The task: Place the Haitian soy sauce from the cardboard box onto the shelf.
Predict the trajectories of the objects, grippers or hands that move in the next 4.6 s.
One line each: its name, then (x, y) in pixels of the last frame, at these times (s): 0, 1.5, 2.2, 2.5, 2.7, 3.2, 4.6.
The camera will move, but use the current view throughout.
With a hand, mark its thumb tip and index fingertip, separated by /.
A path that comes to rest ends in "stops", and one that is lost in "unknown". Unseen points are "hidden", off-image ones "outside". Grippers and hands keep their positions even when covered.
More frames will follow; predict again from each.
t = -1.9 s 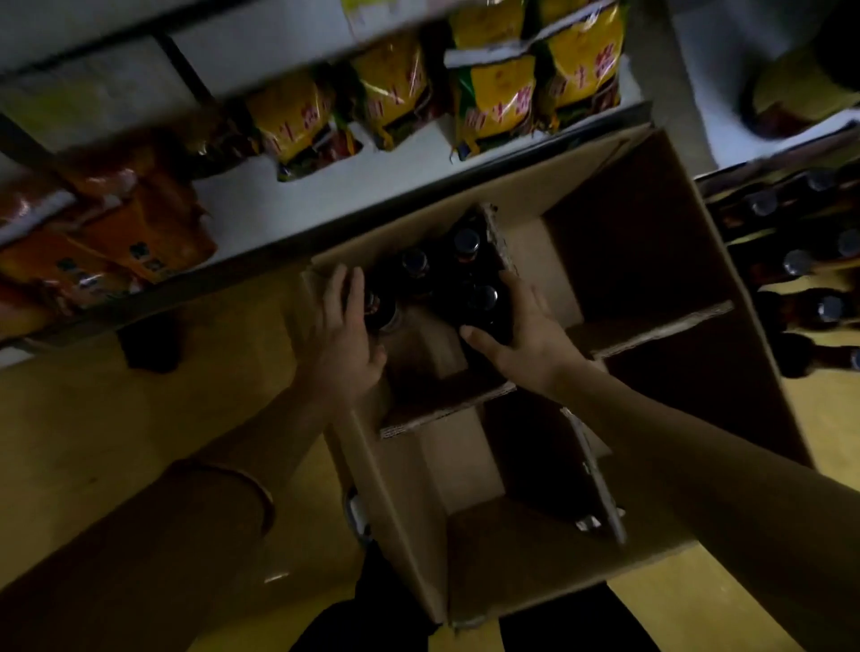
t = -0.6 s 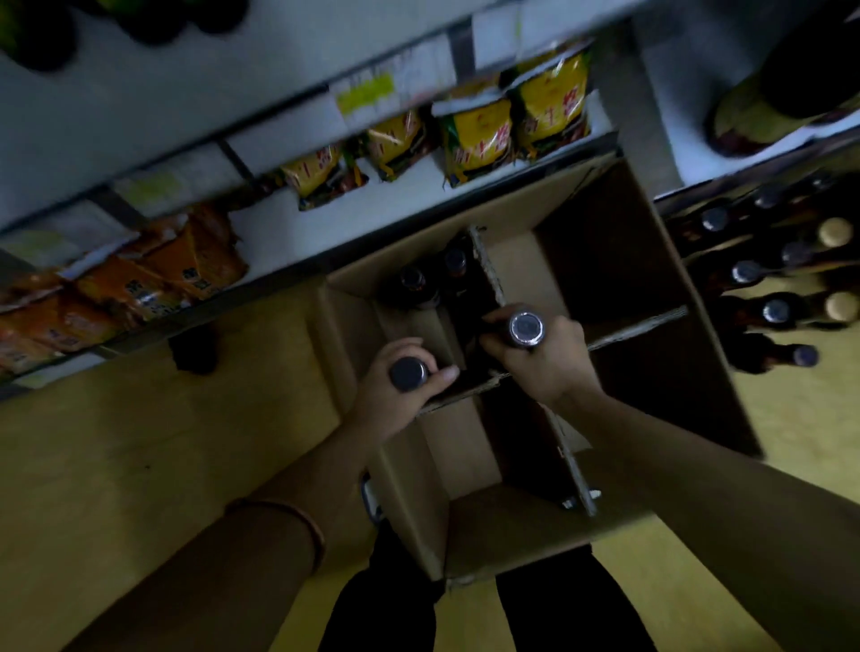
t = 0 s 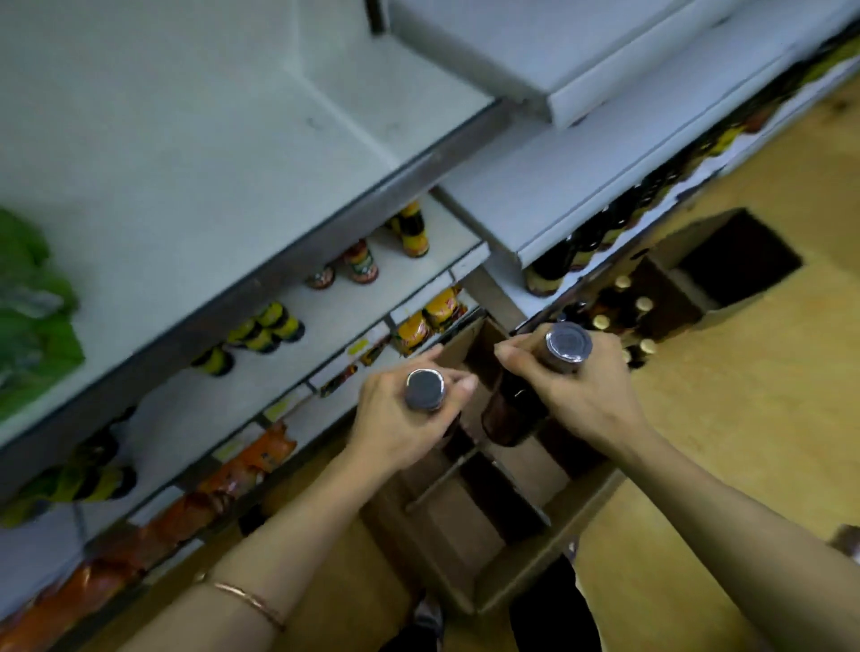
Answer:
dark soy sauce bottle with red and white label: (425, 401) hidden hidden hidden hidden outside outside
dark soy sauce bottle with red and white label: (528, 390) hidden hidden hidden hidden hidden outside

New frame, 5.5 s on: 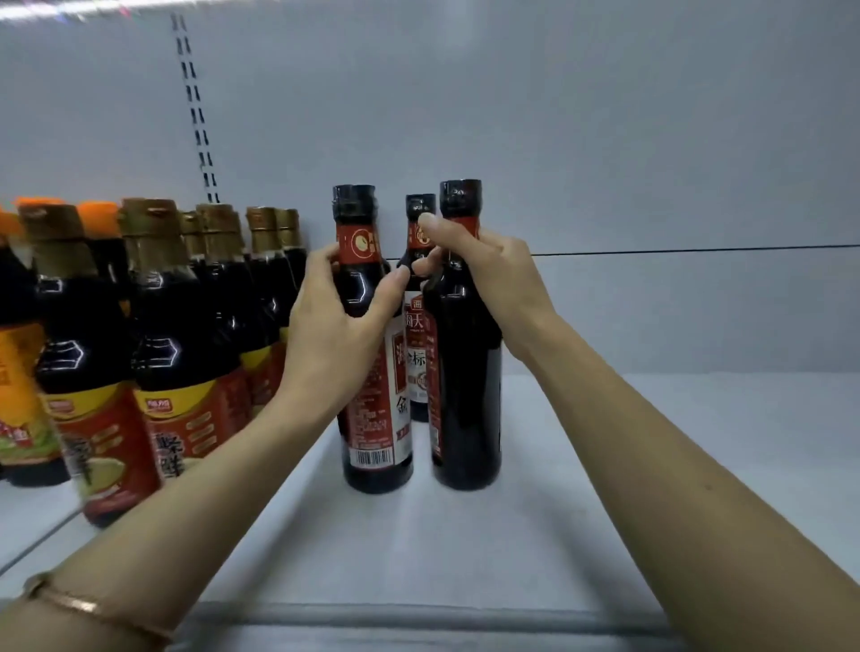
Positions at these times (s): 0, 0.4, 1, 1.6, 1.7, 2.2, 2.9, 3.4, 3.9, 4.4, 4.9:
dark soy sauce bottle with red and white label: (371, 352) (372, 353) (369, 351) (360, 354) (362, 352) (354, 353) (356, 347) (352, 343) (358, 340) (352, 334) (352, 334)
dark soy sauce bottle with red and white label: (464, 350) (465, 349) (436, 346) (436, 352) (436, 351) (432, 351) (432, 345) (425, 341) (426, 338) stops
left hand: (399, 266)/(364, 240) (403, 280)/(366, 242) (385, 288)/(346, 246) (369, 299)/(329, 265) (372, 299)/(327, 260) (364, 324)/(312, 266) (364, 366)/(340, 322) (359, 359)/(338, 322) (367, 360)/(333, 321) (357, 399)/(331, 362) (202, 636)/(222, 561)
right hand: (420, 222)/(425, 261) (471, 244)/(445, 260) (427, 264)/(439, 271) (377, 277)/(428, 286) (386, 268)/(435, 287) (375, 289)/(428, 287) (403, 382)/(436, 330) (380, 371)/(443, 323) (384, 370)/(441, 325) (399, 351)/(471, 293) outside/(299, 540)

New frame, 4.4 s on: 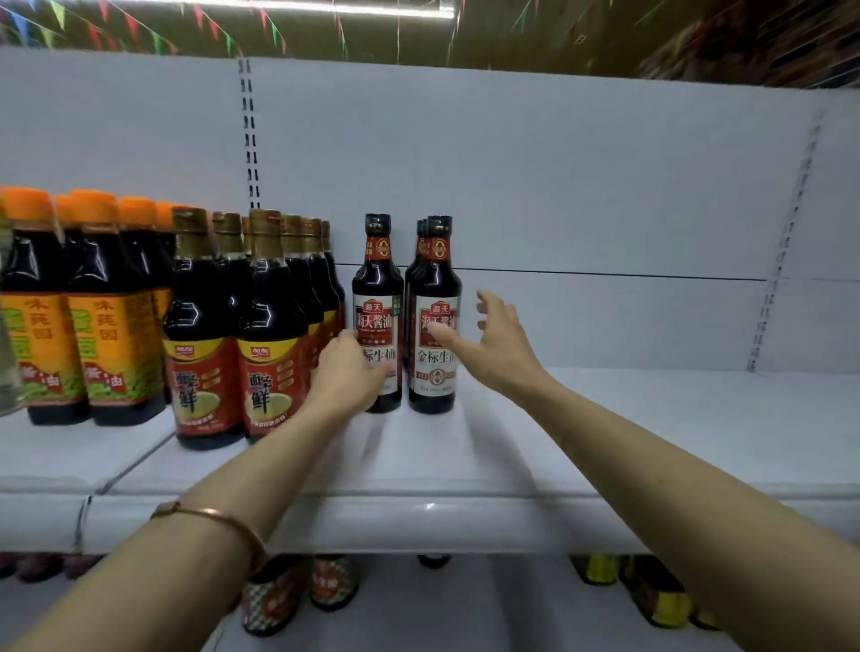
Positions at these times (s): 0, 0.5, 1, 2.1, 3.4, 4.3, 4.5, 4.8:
left hand: (388, 361)/(365, 336) (363, 435)/(360, 411) outside unknown
right hand: (428, 323)/(473, 290) (404, 430)/(412, 392) outside unknown

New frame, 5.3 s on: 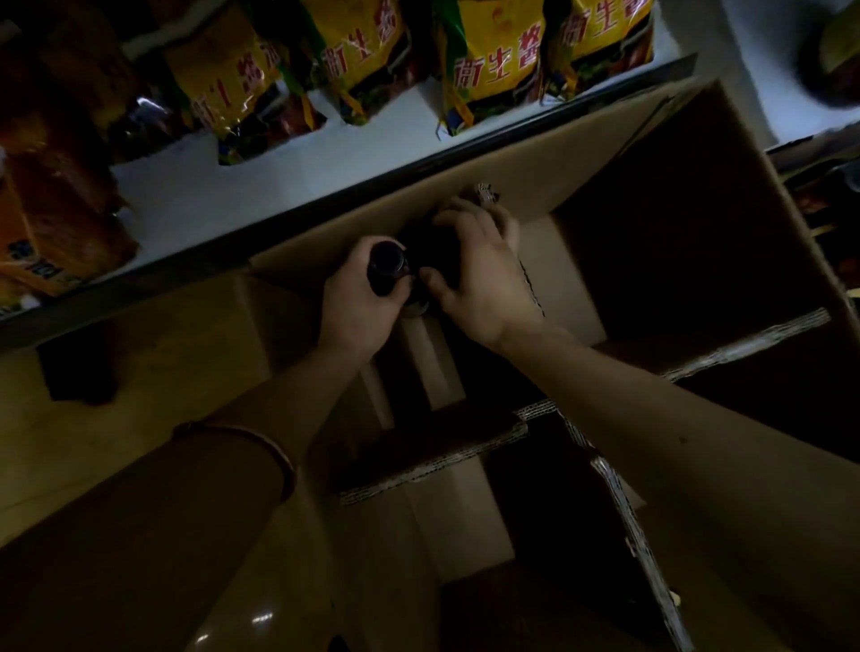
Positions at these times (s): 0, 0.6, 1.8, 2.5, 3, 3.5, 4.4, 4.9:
left hand: (411, 281)/(398, 246) (423, 313)/(406, 254) unknown
right hand: (430, 267)/(439, 209) (421, 263)/(428, 237) unknown

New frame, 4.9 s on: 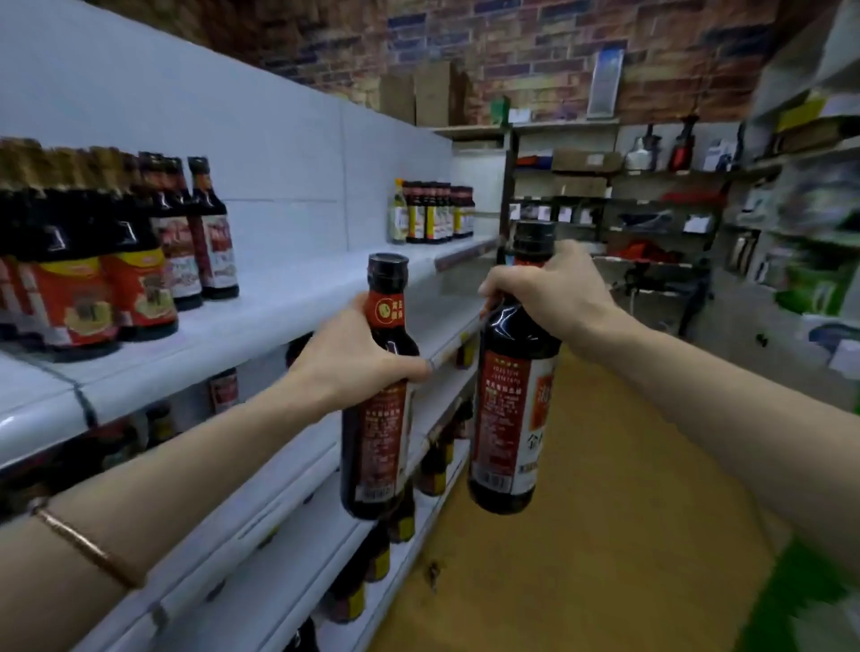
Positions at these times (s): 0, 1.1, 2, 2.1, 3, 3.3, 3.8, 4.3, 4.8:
dark soy sauce bottle with red and white label: (379, 399) (227, 229) (207, 251) (208, 251) (217, 251) (216, 250) (202, 254) (188, 255) (181, 254)
dark soy sauce bottle with red and white label: (516, 380) (281, 229) (248, 244) (250, 244) (254, 247) (255, 245) (242, 250) (237, 249) (230, 247)
left hand: (433, 372)/(401, 326) (265, 192)/(222, 168) (228, 222)/(186, 193) (232, 230)/(185, 198) (232, 226)/(188, 220) (258, 253)/(206, 242) (238, 277)/(210, 261) (224, 279)/(186, 268) (218, 278)/(170, 269)
right hand: (480, 283)/(488, 302) (269, 170)/(264, 180) (227, 188)/(222, 203) (228, 197)/(226, 202) (244, 200)/(237, 202) (249, 234)/(243, 196) (249, 280)/(242, 262) (241, 278)/(238, 261) (235, 278)/(233, 261)

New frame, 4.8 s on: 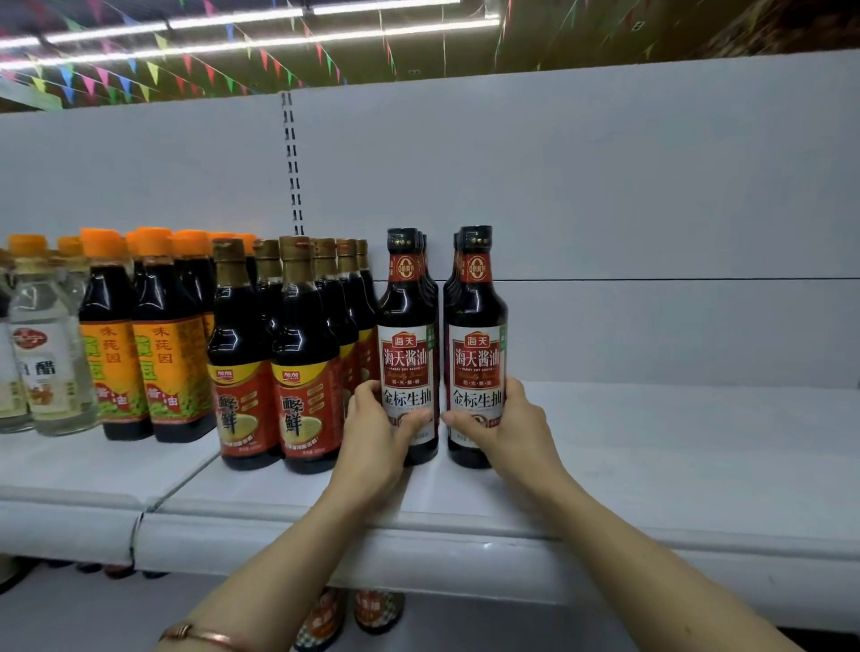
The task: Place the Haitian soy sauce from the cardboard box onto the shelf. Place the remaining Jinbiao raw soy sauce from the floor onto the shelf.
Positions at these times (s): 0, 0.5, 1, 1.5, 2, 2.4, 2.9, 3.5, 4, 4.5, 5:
left hand: (424, 405)/(382, 375) (426, 404)/(387, 382) (377, 468)/(377, 440) outside unknown
right hand: (444, 413)/(476, 380) (440, 411)/(485, 386) (429, 480)/(438, 436) unknown

